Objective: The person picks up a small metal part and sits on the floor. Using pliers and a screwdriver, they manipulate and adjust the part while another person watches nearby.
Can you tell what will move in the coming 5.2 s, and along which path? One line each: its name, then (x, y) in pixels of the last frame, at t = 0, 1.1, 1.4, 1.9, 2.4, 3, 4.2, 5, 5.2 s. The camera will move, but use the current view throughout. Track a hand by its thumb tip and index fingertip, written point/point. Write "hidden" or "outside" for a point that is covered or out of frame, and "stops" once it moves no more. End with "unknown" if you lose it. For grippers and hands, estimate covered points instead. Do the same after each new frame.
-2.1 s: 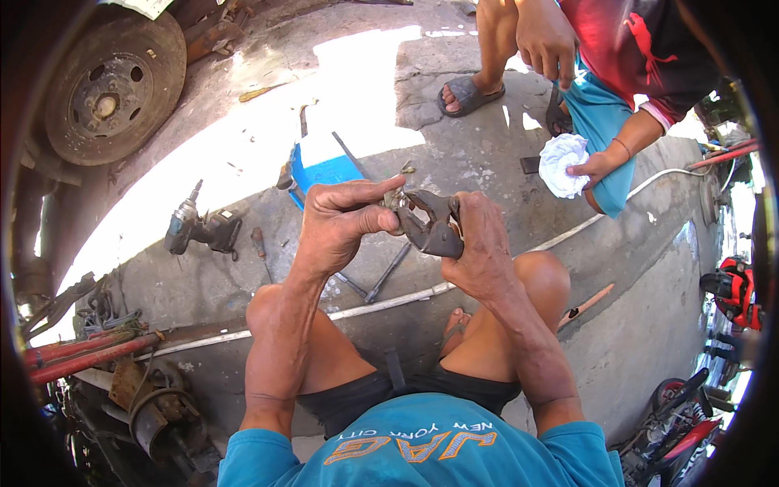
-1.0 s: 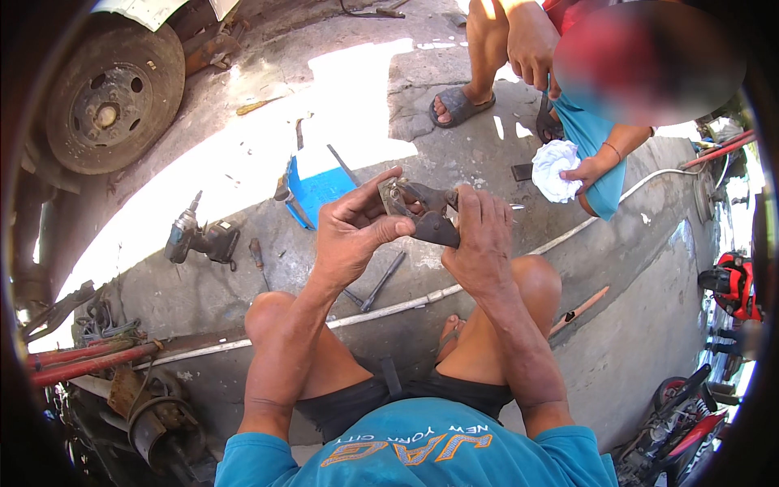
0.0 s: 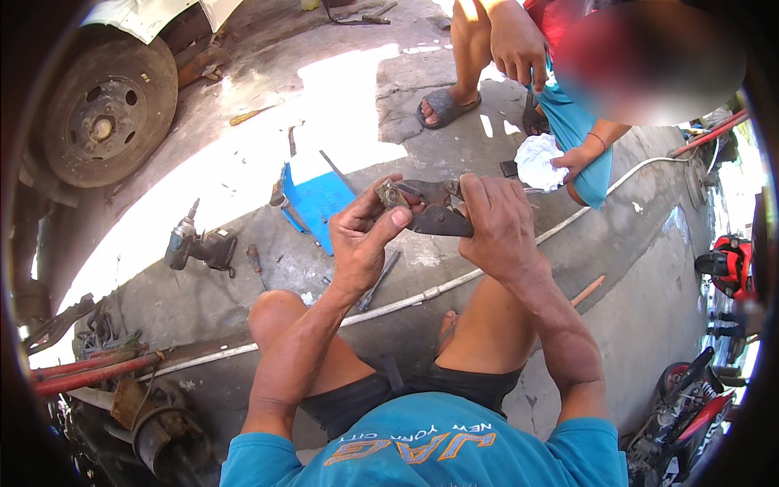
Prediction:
locking pliers: (438, 208) (442, 206) (446, 208) (445, 208) (445, 207) (447, 205) (438, 178) (304, 236) (309, 241)
small brass-colored metal bracket: (391, 195) (394, 174) (393, 174) (394, 173) (392, 174) (394, 173) (391, 144) (306, 175) (320, 186)
small bolt: hidden hidden hidden hidden hidden hidden hidden (309, 168) (326, 182)
left hand: (405, 211)/(400, 178) (424, 160)/(437, 170) (424, 161)/(436, 164) (420, 160)/(433, 164) (418, 159)/(433, 166) (425, 160)/(432, 155) (454, 194)/(442, 135) (311, 197)/(307, 160) (318, 206)/(317, 167)
right hand: (471, 217)/(466, 191) (465, 220)/(472, 185) (476, 234)/(483, 198) (475, 233)/(477, 207) (473, 233)/(477, 209) (474, 232)/(478, 210) (454, 213)/(468, 202) (355, 310)/(359, 286) (364, 319)/(360, 297)

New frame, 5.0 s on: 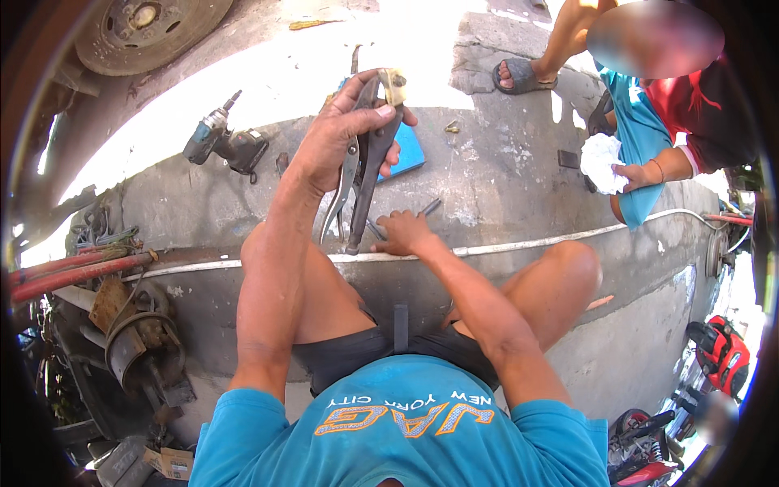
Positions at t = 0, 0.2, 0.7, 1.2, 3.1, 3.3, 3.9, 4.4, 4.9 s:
locking pliers: (368, 152) (373, 160) (371, 154) (364, 157) (385, 146) (381, 140) (389, 145) (394, 153) (398, 170)
small brass-colored metal bracket: (392, 86) (405, 103) (397, 91) (388, 95) (420, 136) (415, 130) (425, 123) (433, 122) (434, 130)
L-shaped socket wrench: (392, 231) (394, 234) (392, 229) (515, 177) (512, 199) (509, 194) (514, 187) (528, 190) (530, 219)
small bolt: (398, 80) (413, 101) (404, 87) (398, 92) hidden hidden hidden hidden hidden
left hand: (396, 110)/(392, 73) (401, 123)/(403, 84) (388, 103)/(388, 78) (382, 100)/(379, 82) (410, 150)/(423, 112) (409, 146)/(420, 109) (425, 133)/(426, 113) (432, 135)/(434, 113) (431, 134)/(438, 118)
right hand: (377, 248)/(386, 223) (381, 259)/(383, 235) (373, 209)/(375, 206) (545, 168)/(502, 150) (523, 180)/(506, 194) (516, 175)/(502, 182) (519, 172)/(522, 187) (522, 175)/(524, 189) (515, 198)/(528, 199)

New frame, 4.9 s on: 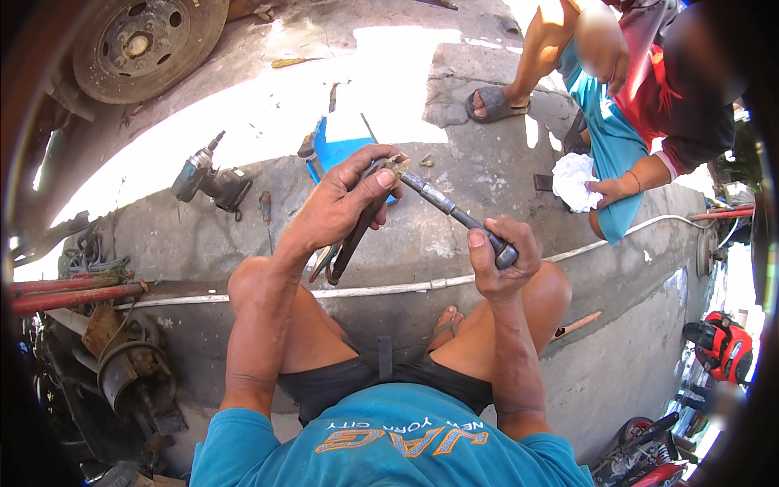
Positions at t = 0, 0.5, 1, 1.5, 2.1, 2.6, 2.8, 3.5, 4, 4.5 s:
locking pliers: (363, 209) (357, 191) (361, 192) (359, 190) (363, 187) (366, 185) (367, 183) (368, 180) (367, 177) (371, 185)
small brass-colored metal bracket: (396, 169) (401, 175) (405, 173) (404, 178) (408, 172) (409, 171) (409, 171) (412, 171) (409, 167) (412, 181)
L-shaped socket wrench: (497, 247) (483, 241) (488, 262) (487, 259) (488, 253) (477, 256) (469, 267) (487, 260) (476, 259) (493, 264)
left hand: (391, 173)/(400, 157) (391, 192)/(400, 161) (396, 184)/(404, 165) (394, 190)/(406, 161) (400, 184)/(410, 159) (401, 181)/(411, 159) (402, 182)/(409, 160) (405, 181)/(409, 159) (401, 177)/(409, 154) (400, 194)/(415, 166)
right hand: (476, 229)/(489, 229) (482, 234)/(452, 228) (465, 246)/(469, 218) (460, 261)/(453, 223) (459, 269)/(448, 229) (465, 271)/(443, 234) (451, 265)/(452, 224) (457, 257)/(459, 230) (465, 254)/(442, 237) (491, 241)/(452, 243)

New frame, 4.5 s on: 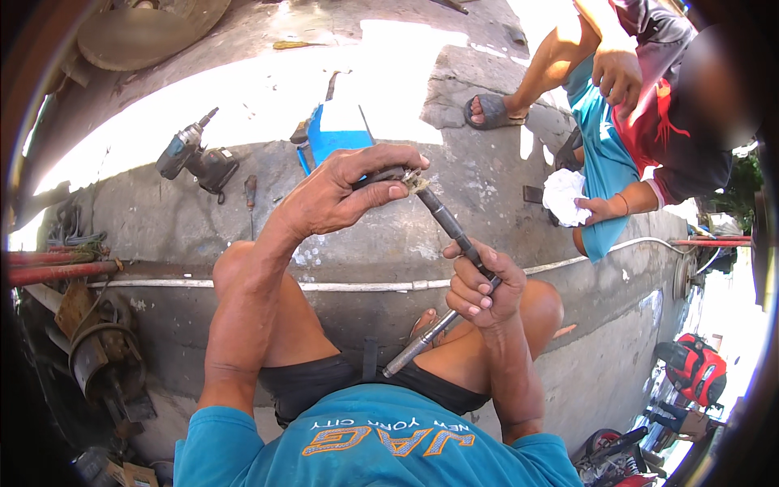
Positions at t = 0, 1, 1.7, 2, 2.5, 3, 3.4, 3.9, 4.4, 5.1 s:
locking pliers: (372, 180) (370, 177) (376, 180) (378, 188) (385, 203) (383, 197) (381, 189) (376, 184) (376, 182) (395, 184)
small brass-colored metal bracket: (415, 181) (413, 174) (423, 186) (423, 192) (430, 215) (426, 207) (420, 197) (416, 192) (413, 177) (435, 182)
L-shaped socket wrench: (487, 273) (455, 275) (472, 274) (470, 272) (472, 274) (464, 276) (462, 280) (455, 275) (465, 265) (395, 250)
left hand: (403, 193)/(419, 166) (406, 187)/(411, 168) (406, 198)/(422, 164) (403, 209)/(421, 159) (408, 232)/(434, 178) (401, 221)/(425, 173) (405, 212)/(420, 169) (407, 204)/(415, 166) (410, 186)/(415, 162) (431, 183)/(434, 155)
right hand: (487, 249)/(448, 248) (437, 261)/(445, 228) (466, 273)/(437, 249) (473, 274)/(441, 255) (480, 281)/(443, 271) (445, 258)/(454, 233) (452, 284)/(436, 260) (437, 283)/(431, 262) (443, 258)/(438, 241) (445, 186)/(424, 194)

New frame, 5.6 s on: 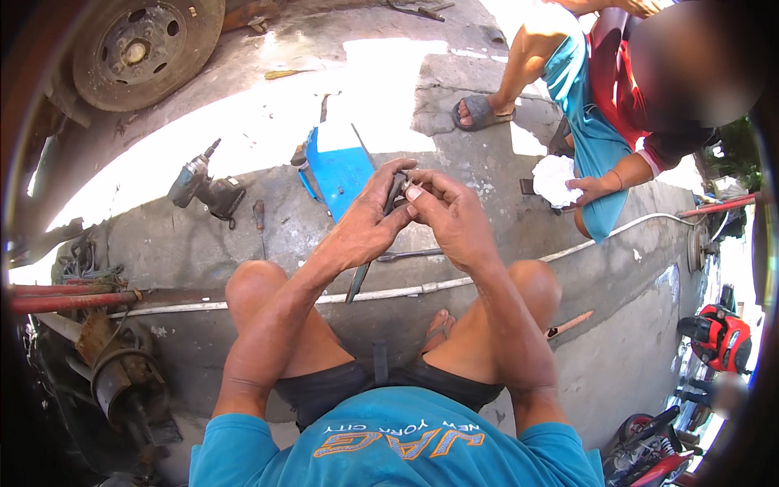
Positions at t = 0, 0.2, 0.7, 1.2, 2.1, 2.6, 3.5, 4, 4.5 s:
locking pliers: (382, 219) (392, 222) (411, 225) (415, 225) (353, 280) (338, 285) (332, 282) stops
small brass-colored metal bracket: (407, 187) (414, 189) (443, 198) (466, 192) (523, 170) (558, 167) (428, 181) (409, 164) (419, 166)
left hand: (417, 202)/(411, 164) (421, 207)/(411, 159) (424, 209)/(423, 164) (413, 213)/(427, 179) (358, 257)/(354, 253) (391, 245)/(370, 230) (416, 189)/(421, 170) (397, 167)/(410, 165) (407, 169)/(419, 161)
right hand: (417, 186)/(405, 180) (428, 190)/(411, 181) (465, 197)/(436, 181) (486, 191)/(459, 174) (543, 177)/(521, 150) (561, 182)/(552, 153) (430, 190)/(423, 169) (432, 180)/(431, 172) (439, 179)/(434, 169)

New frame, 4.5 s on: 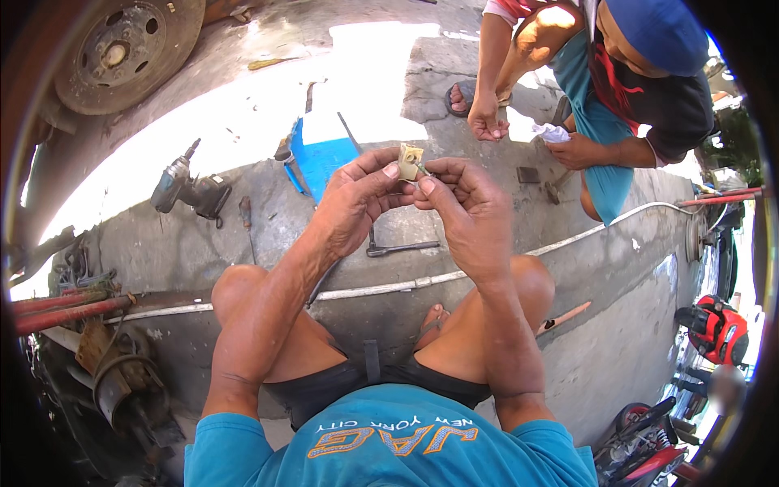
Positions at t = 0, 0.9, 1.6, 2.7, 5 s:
small brass-colored metal bracket: (409, 162) (421, 168) (419, 167) (440, 171) (420, 180)
left hand: (396, 166)/(409, 155) (411, 183)/(412, 173) (410, 177)/(412, 170) (429, 195)/(425, 171) (412, 165)/(415, 172)
right hand: (431, 177)/(426, 166) (425, 183)/(431, 179) (424, 183)/(423, 172) (451, 171)/(440, 173) (436, 185)/(435, 185)

